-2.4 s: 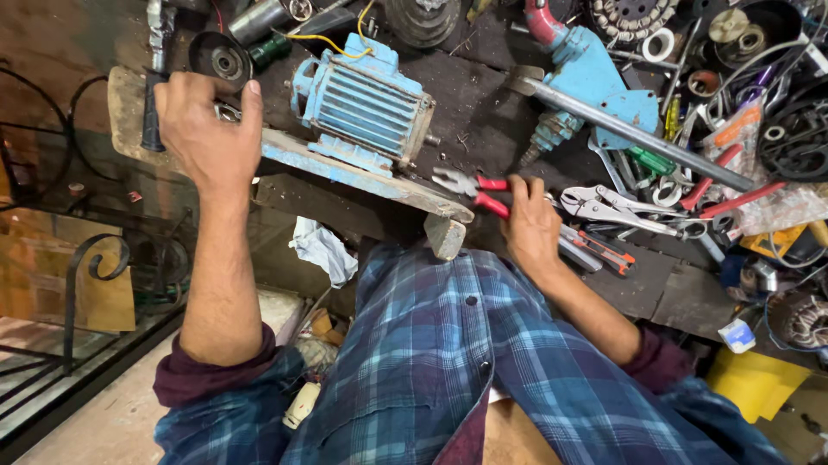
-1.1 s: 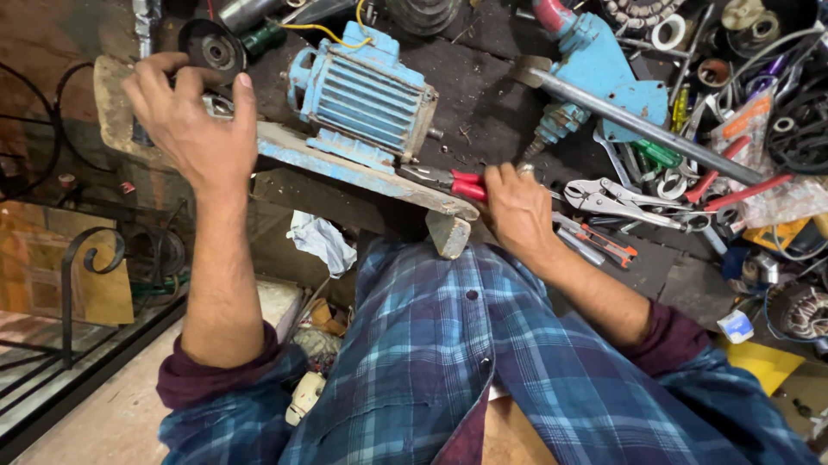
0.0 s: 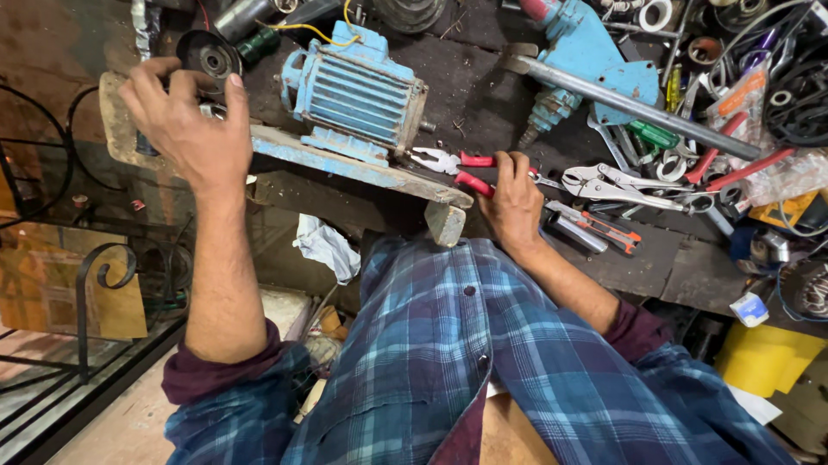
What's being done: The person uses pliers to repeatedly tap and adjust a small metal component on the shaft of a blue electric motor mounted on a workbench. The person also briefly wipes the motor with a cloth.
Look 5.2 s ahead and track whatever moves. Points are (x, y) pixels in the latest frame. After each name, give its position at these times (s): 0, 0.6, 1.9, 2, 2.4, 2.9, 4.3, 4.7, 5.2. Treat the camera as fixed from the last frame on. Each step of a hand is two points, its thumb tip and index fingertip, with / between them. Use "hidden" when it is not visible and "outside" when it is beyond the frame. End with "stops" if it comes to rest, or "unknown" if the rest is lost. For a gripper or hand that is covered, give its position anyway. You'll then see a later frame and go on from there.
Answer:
red-handled combination pliers: (463, 168) (462, 175) (460, 174) (461, 170) (459, 171) (457, 171) (508, 170) (472, 162) (463, 171)
left hand: (229, 101)/(208, 96) (230, 103)/(211, 98) (231, 93)/(210, 89) (230, 91)/(209, 88) (231, 92)/(211, 91) (232, 99)/(210, 93) (230, 83)/(205, 80) (231, 84)/(206, 81) (233, 91)/(210, 83)
right hand: (481, 194)/(499, 154) (472, 196)/(495, 169) (481, 193)/(473, 150) (481, 188)/(475, 147) (470, 182)/(473, 147) (457, 185)/(469, 169) (508, 199)/(515, 191) (490, 185)/(486, 154) (481, 193)/(478, 166)

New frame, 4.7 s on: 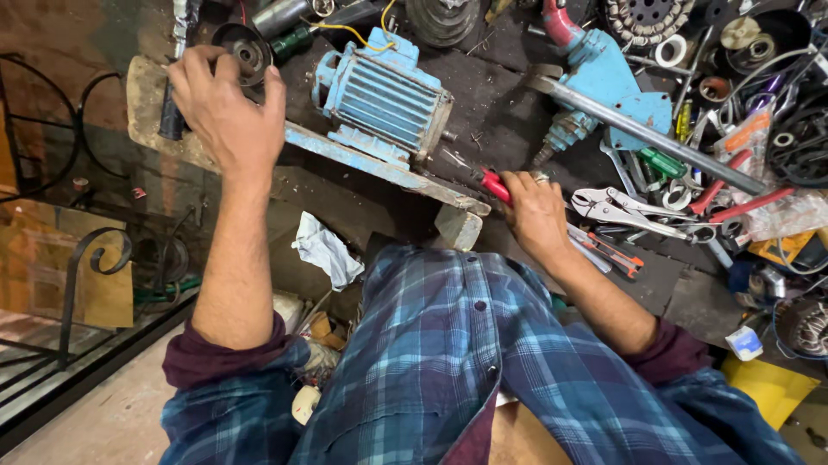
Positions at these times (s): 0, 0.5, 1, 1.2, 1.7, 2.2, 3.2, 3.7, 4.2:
red-handled combination pliers: (489, 181) (478, 189) (486, 187) (485, 186) (483, 191) (480, 194) (501, 191) (480, 197) (480, 196)
left hand: (268, 83)/(244, 78) (268, 90)/(247, 81) (265, 100)/(244, 92) (271, 101)/(252, 96) (263, 98)/(243, 85) (263, 99)/(240, 86) (267, 99)/(249, 87) (266, 102)/(247, 90) (267, 105)/(252, 95)
right hand: (504, 204)/(503, 174) (495, 212)/(494, 185) (496, 203)/(504, 221) (503, 190)/(505, 215) (501, 215)/(490, 169) (484, 206)/(490, 184) (520, 208)/(506, 174) (499, 216)/(490, 186) (504, 215)/(491, 179)

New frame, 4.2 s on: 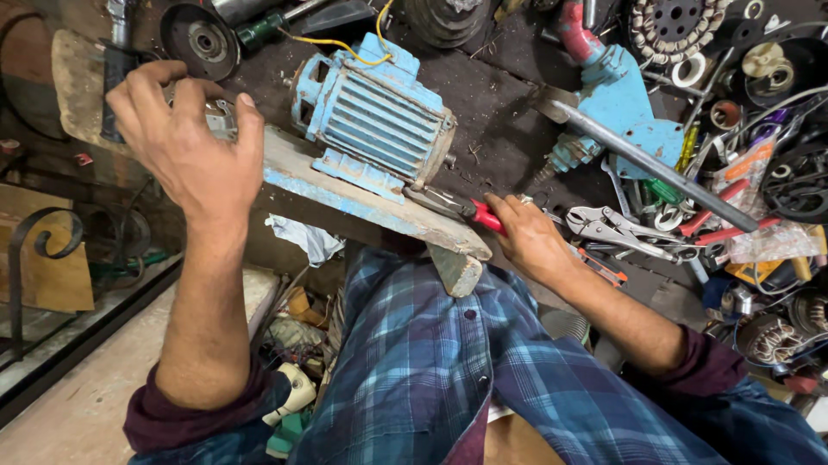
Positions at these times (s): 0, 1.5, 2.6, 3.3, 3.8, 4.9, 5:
right hand: (500, 234)/(490, 195) (489, 223)/(488, 184) (478, 227)/(491, 212) (499, 229)/(491, 205) (486, 225)/(493, 175) (504, 238)/(500, 236) (503, 237)/(498, 239)

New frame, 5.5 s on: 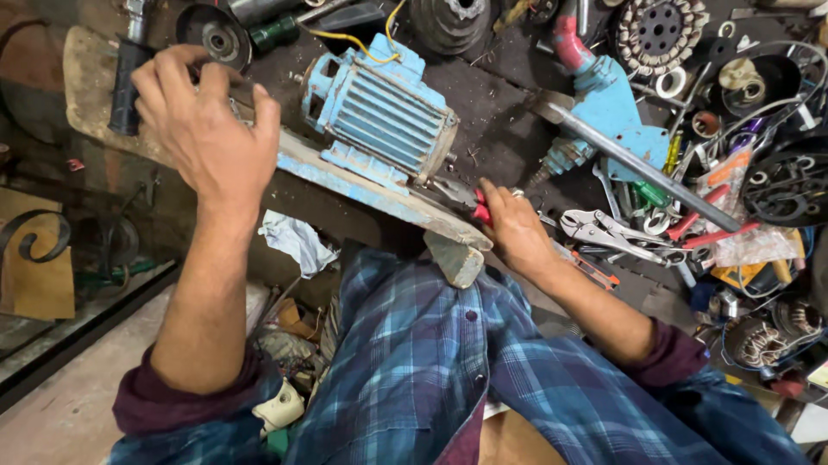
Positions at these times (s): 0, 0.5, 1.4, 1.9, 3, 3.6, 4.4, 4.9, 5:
red-handled combination pliers: (477, 203) (477, 203) (493, 193) (510, 208) (478, 210) (473, 210) (480, 214) (478, 196) (477, 196)
left hand: (252, 109)/(235, 94) (251, 108)/(232, 90) (259, 114)/(240, 98) (256, 110)/(239, 97) (257, 92)/(238, 83) (254, 98)/(240, 82) (254, 96)/(236, 84) (246, 95)/(228, 81) (244, 94)/(226, 79)
right hand: (481, 229)/(483, 181) (484, 225)/(488, 179) (509, 215)/(513, 209) (518, 235)/(513, 207) (497, 235)/(496, 202) (488, 241)/(489, 217) (501, 236)/(489, 239) (503, 229)/(499, 179) (501, 229)/(498, 178)

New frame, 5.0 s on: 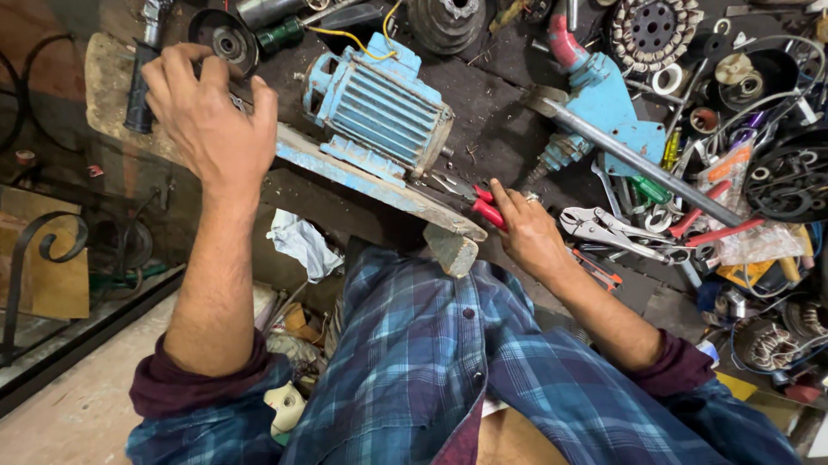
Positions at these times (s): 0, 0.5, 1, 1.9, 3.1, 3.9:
right hand: (501, 231)/(496, 180) (494, 227)/(489, 193) (493, 236)/(488, 205) (496, 231)/(486, 184) (493, 231)/(483, 186) (489, 237)/(484, 191)

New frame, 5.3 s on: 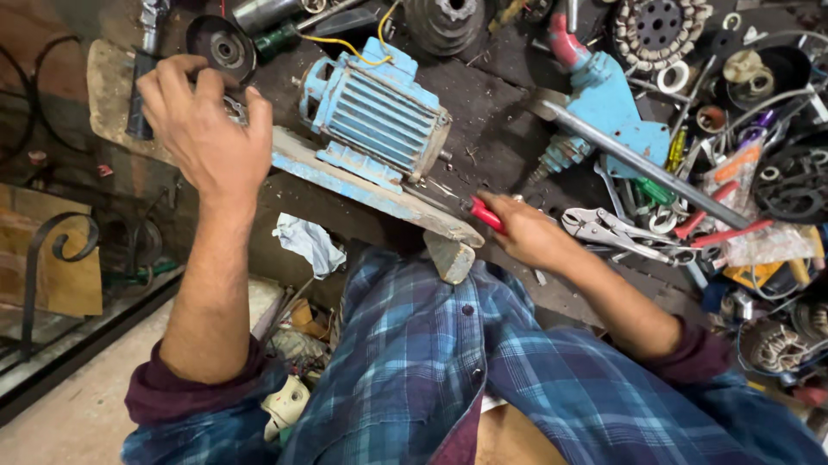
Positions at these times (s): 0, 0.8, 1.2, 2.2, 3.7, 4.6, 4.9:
red-handled combination pliers: (475, 207) (467, 206) (475, 207) (471, 211) (493, 220) (492, 217) (499, 212)
left hand: (245, 110)/(229, 95) (247, 105)/(231, 90) (249, 115)/(233, 103) (247, 105)/(232, 91) (253, 94)/(240, 88) (314, 121)/(306, 110) (300, 139)/(303, 130)
right hand: (494, 233)/(480, 192) (476, 232)/(482, 201) (499, 233)/(484, 234) (486, 240)/(476, 199) (496, 249)/(499, 224) (500, 250)/(499, 225) (501, 240)/(508, 218)

